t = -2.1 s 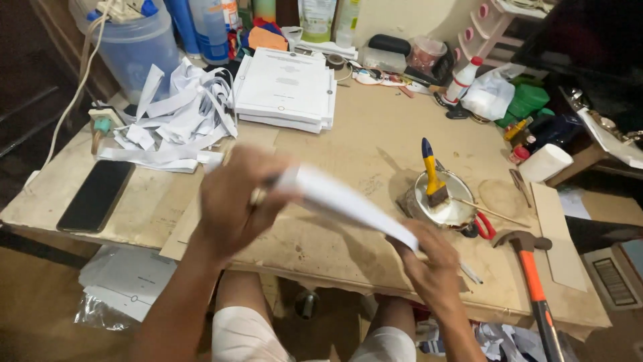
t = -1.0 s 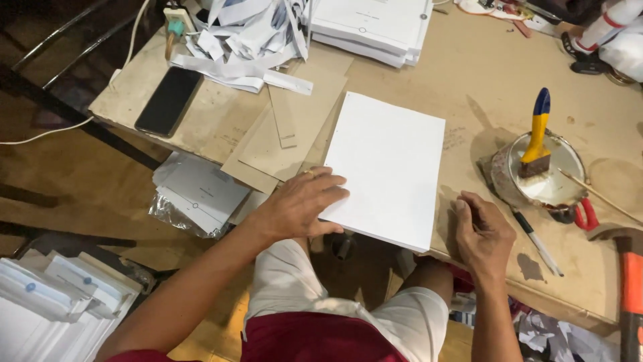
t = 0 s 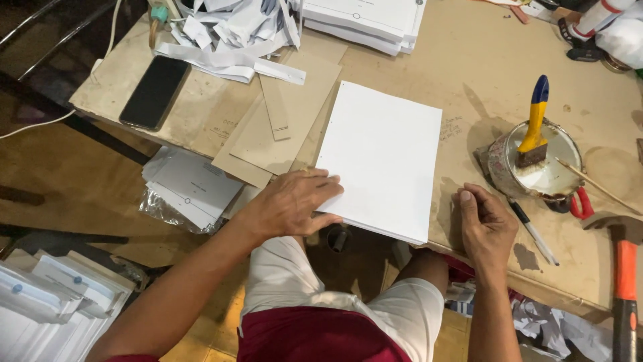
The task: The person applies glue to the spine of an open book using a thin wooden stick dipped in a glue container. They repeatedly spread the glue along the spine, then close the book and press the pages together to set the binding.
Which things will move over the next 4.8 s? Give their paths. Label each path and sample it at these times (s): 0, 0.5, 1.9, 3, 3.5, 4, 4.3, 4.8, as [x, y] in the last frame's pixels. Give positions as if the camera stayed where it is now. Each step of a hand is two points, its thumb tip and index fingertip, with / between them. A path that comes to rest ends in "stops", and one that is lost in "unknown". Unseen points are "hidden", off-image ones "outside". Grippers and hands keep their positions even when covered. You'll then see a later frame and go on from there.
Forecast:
white bound book: [381, 161] [382, 159] [329, 140] [327, 136] [329, 137] [328, 140] [328, 140] [326, 145]
left hand: [341, 222]/[340, 190] [341, 213]/[350, 195] [250, 118]/[249, 110] [249, 115]/[243, 105] [253, 120]/[247, 109] [261, 121]/[248, 83] [321, 143]/[327, 134] [330, 120]/[324, 102]
right hand: [468, 192]/[468, 183] [459, 203]/[438, 198] [354, 176]/[367, 150] [347, 175]/[333, 153] [355, 175]/[326, 157] [349, 177]/[326, 159] [348, 180]/[326, 158] [349, 183]/[326, 161]

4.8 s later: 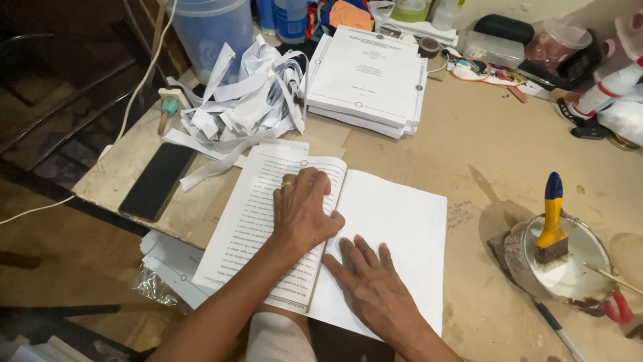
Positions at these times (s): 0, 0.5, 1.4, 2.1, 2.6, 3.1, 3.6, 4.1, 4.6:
white bound book: [329, 241] [328, 240] [323, 236] [346, 255] [347, 255] [345, 254] stops
left hand: [333, 215]/[326, 197] [332, 215]/[325, 197] [242, 184]/[218, 183] [302, 213]/[267, 191] [302, 212]/[271, 194] [343, 248]/[344, 201] [344, 247]/[342, 199] [337, 250]/[339, 201] [335, 249]/[338, 200]
right hand: [353, 282]/[328, 257] [356, 281]/[333, 255] [349, 171]/[349, 157] [372, 215]/[367, 211] [375, 225]/[360, 220] [372, 223]/[355, 217] [371, 222]/[353, 218] [371, 220]/[355, 217] [372, 208]/[357, 202]

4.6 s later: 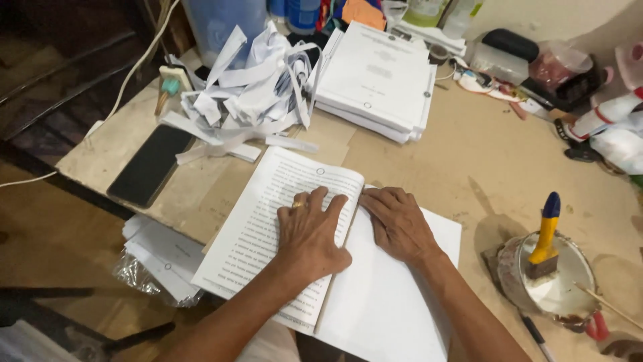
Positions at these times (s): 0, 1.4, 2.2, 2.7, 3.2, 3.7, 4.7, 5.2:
left hand: [337, 250]/[341, 201] [245, 236]/[209, 219] [261, 232]/[263, 201] [259, 233]/[259, 214] [262, 228]/[256, 225] [268, 218]/[262, 205] [271, 217]/[263, 207] [258, 227]/[243, 216]
right hand: [373, 211]/[359, 203] [371, 227]/[354, 222] [377, 235]/[359, 235] [378, 236]/[358, 234] [380, 237]/[356, 231] [396, 214]/[372, 208] [388, 212]/[370, 192] [497, 338]/[495, 345]

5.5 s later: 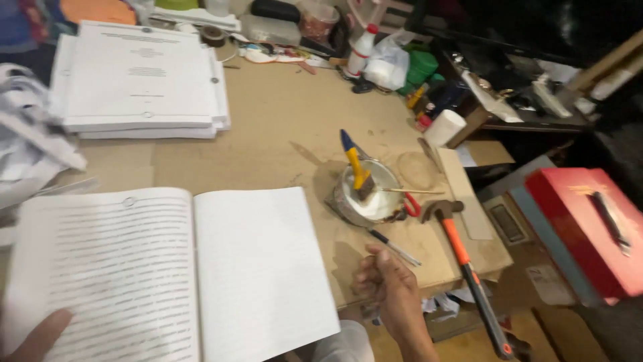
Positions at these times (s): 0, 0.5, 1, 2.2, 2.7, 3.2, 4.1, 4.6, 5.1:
white bound book: [195, 279] [200, 278] [199, 280] [201, 269] [200, 264] [200, 268] [199, 268] [206, 282] [207, 275]
thin wooden stick: [413, 191] [413, 191] [413, 191] [413, 191] [482, 171] [479, 180] [494, 205] [448, 221] [282, 148]
left hand: [123, 276]/[100, 268] [65, 302]/[53, 293] [85, 312]/[78, 260] [240, 306]/[223, 278] [238, 308]/[223, 275] [241, 311]/[226, 277] [240, 312]/[224, 276] [244, 307]/[231, 270] [250, 306]/[227, 270]
right hand: [384, 254]/[369, 250] [221, 259]/[215, 231] [226, 258]/[219, 234] [432, 211]/[426, 209] [443, 177]/[431, 186] [439, 184]/[427, 196] [453, 204]/[438, 209] [440, 213]/[431, 216] [257, 161]/[259, 174]

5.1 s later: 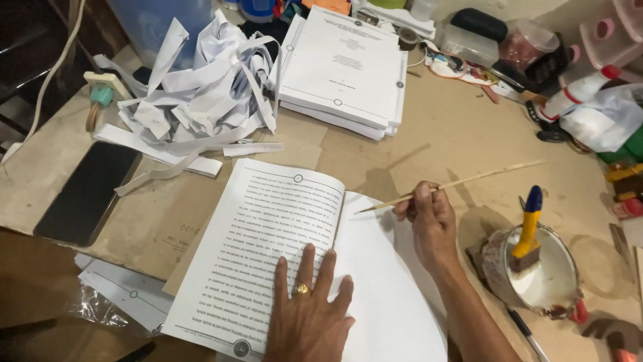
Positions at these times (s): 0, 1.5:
thin wooden stick: [450, 184] [438, 158]
right hand: [423, 189]/[415, 201] [402, 170]/[393, 178]

